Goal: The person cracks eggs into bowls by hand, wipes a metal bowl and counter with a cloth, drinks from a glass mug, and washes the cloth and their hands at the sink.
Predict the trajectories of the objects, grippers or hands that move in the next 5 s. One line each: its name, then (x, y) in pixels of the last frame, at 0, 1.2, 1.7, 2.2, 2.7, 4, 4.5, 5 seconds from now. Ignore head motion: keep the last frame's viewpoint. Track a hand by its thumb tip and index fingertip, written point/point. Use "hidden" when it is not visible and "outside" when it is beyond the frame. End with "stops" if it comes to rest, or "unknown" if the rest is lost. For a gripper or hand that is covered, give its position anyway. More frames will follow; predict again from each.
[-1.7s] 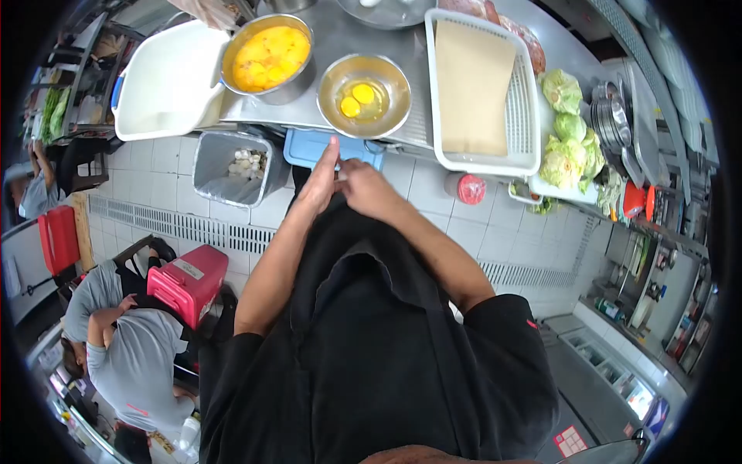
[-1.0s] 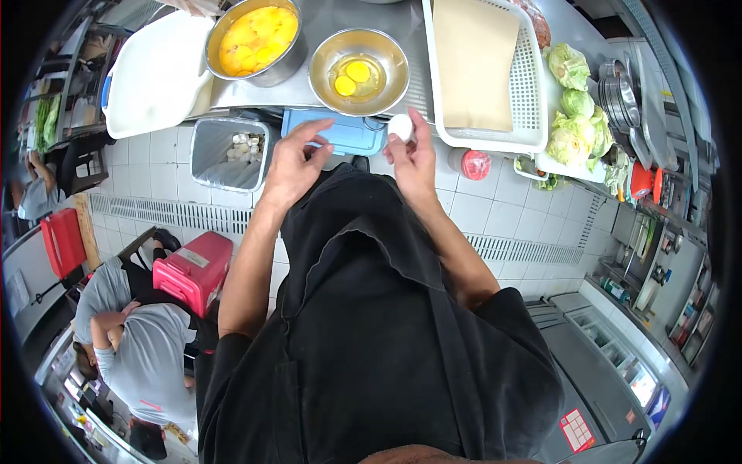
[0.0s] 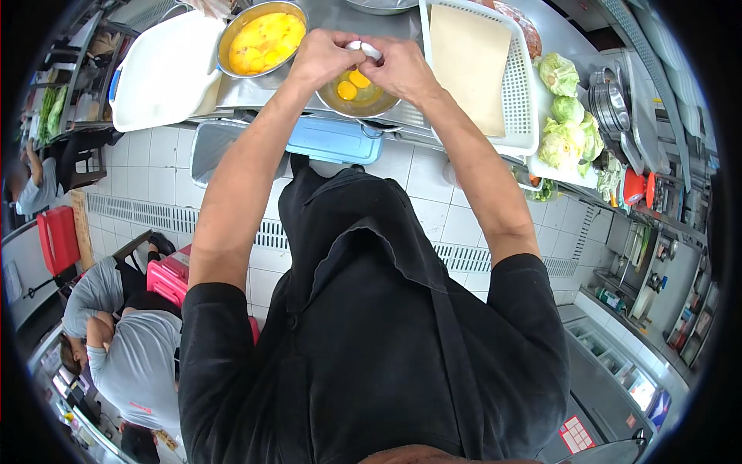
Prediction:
white egg: hidden outside outside (395, 145) (401, 122) (392, 23) (387, 6) (379, 16)
small steel mixing bowl: (358, 84) (358, 84) (362, 77) (375, 49) stops
left hand: (361, 55)/(357, 42) (198, 176)/(188, 171) (321, 103)/(328, 88) (360, 83)/(357, 67) (336, 88)/(344, 69) (391, 23)/(382, 18) (373, 11)/outside (364, 15)/(368, 9)
right hand: (368, 63)/(363, 44) outside outside (386, 149)/(404, 135) (393, 125)/(415, 111) (377, 27)/(384, 10) (402, 18)/outside (379, 30)/(395, 6)

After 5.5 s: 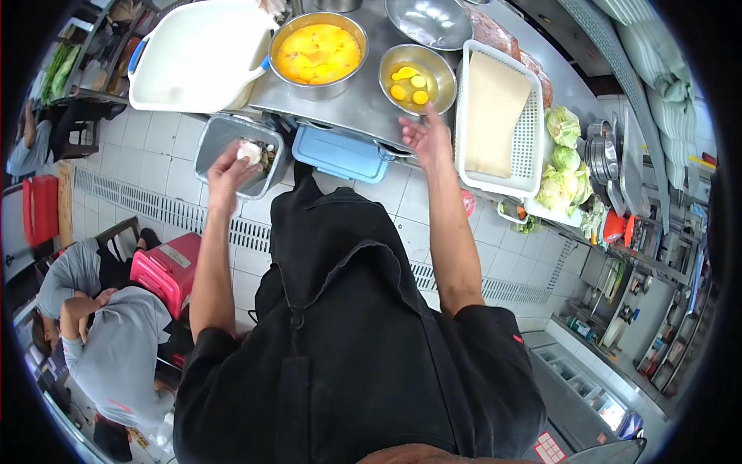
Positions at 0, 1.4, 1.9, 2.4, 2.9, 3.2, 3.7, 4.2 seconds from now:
small steel mixing bowl: (417, 80) outside (437, 169) (505, 208) (528, 217) (520, 218) (522, 198) (486, 245)
pale green cloth: (592, 220) (592, 220) (592, 220) (592, 220) (594, 213) (606, 217) (640, 246) (478, 235)
left hand: (247, 158)/(243, 145) (242, 227)/(237, 221) (323, 186)/(327, 164) (519, 195)/(503, 185) (547, 228)/(523, 209) (537, 236)/(511, 216) (523, 216)/(503, 195) (474, 266)/(454, 231)
right hand: (427, 107)/(417, 113) (362, 20)/outside (460, 208)/(452, 214) (577, 250)/(568, 233) (588, 218)/(598, 206) (613, 221)/(614, 219) (648, 252)/(650, 240) (463, 275)/(459, 256)

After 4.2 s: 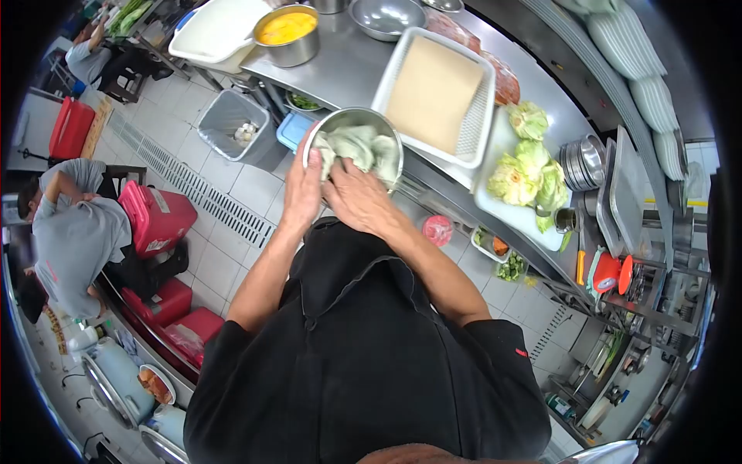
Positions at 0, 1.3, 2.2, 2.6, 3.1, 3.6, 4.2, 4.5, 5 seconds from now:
small steel mixing bowl: (352, 148) (173, 129) (297, 98) (380, 155) (457, 238) (439, 68) (414, 82) (424, 73) (433, 76)
pale green cloth: (357, 152) (306, 82) (327, 209) (338, 234) (424, 286) (573, 288) (574, 246) (575, 252) (575, 252)
left hand: (317, 146)/(316, 125) (155, 163)/(168, 166) (287, 77)/(303, 94) (368, 121)/(382, 119) (460, 201)/(466, 189) (326, 62)/(328, 67) (310, 84)/(314, 89) (332, 63)/(321, 74) (323, 135)/(304, 141)
right hand: (328, 185)/(337, 175) (291, 82)/(305, 73) (353, 204)/(347, 192) (368, 233)/(360, 218) (432, 293)/(435, 292) (589, 288)/(585, 285) (588, 247)/(587, 249) (578, 239)/(568, 237) (574, 239)/(564, 240)

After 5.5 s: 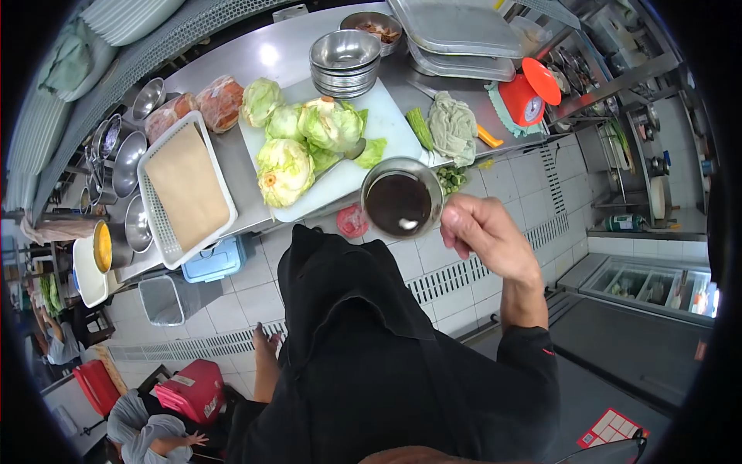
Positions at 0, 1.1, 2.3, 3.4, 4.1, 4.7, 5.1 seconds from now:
pale green cloth: (452, 128) (452, 128) (452, 128) (479, 89) (619, 228) (595, 269) (606, 229)
glass mug of dark drink: (401, 198) (473, 409) (528, 279) (505, 101) (617, 143) hidden hidden
left hand: (257, 321)/(260, 328) (264, 295)/(264, 301) (324, 221)/(324, 208) (473, 83)/(474, 67) (620, 232)/(625, 230) (601, 162)/(597, 157) (617, 143)/(613, 138)
right hand: (445, 210)/(455, 238) outside/(543, 412) (576, 309)/(549, 320) (525, 113)/(517, 117) (626, 228)/(620, 223) (602, 259)/(596, 258) (610, 224)/(606, 225)

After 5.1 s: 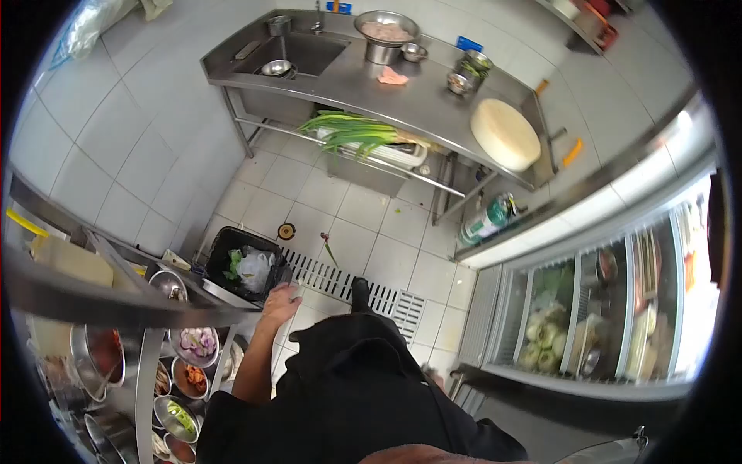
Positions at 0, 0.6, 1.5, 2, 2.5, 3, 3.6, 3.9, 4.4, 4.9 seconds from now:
pale green cloth: (427, 371) (379, 91) (309, 51) (316, 29) (311, 26) (307, 23) (315, 18) (308, 18) (310, 17) (316, 13)
left hand: (301, 300)/(294, 288) (257, 243)/(251, 244) outside (304, 18)/(303, 18) (310, 32)/(316, 34) (312, 12)/(318, 12) (300, 37)/(303, 40) (323, 14)/(325, 18) (305, 28)/(307, 28) (313, 22)/(316, 25)
right hand: (428, 362)/(423, 364) (384, 86)/(386, 90) (316, 53)/(316, 59) (319, 30)/(323, 33) (319, 22)/(324, 27) (311, 16)/(317, 17) (327, 6)/(328, 10) (317, 17)/(321, 14) (327, 9)/(325, 10) (333, 4)/(332, 6)

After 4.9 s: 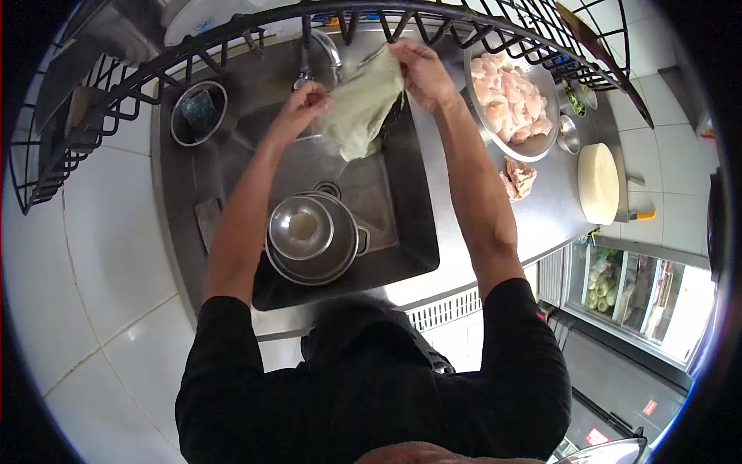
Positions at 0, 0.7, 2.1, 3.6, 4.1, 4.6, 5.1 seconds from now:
pale green cloth: (363, 103) (340, 119) (330, 130) (364, 103) (317, 129) (346, 106) (332, 125)
left hand: (333, 107)/(332, 99) (336, 87)/(346, 95) (316, 99)/(329, 94) (341, 156)/(338, 143) (299, 123)/(315, 121) (305, 132)/(307, 134) (322, 111)/(325, 112)
right hand: (391, 44)/(383, 49) (327, 87)/(332, 93) (329, 96)/(337, 100) (364, 88)/(364, 87) (312, 114)/(326, 117) (371, 76)/(369, 77) (334, 112)/(343, 119)

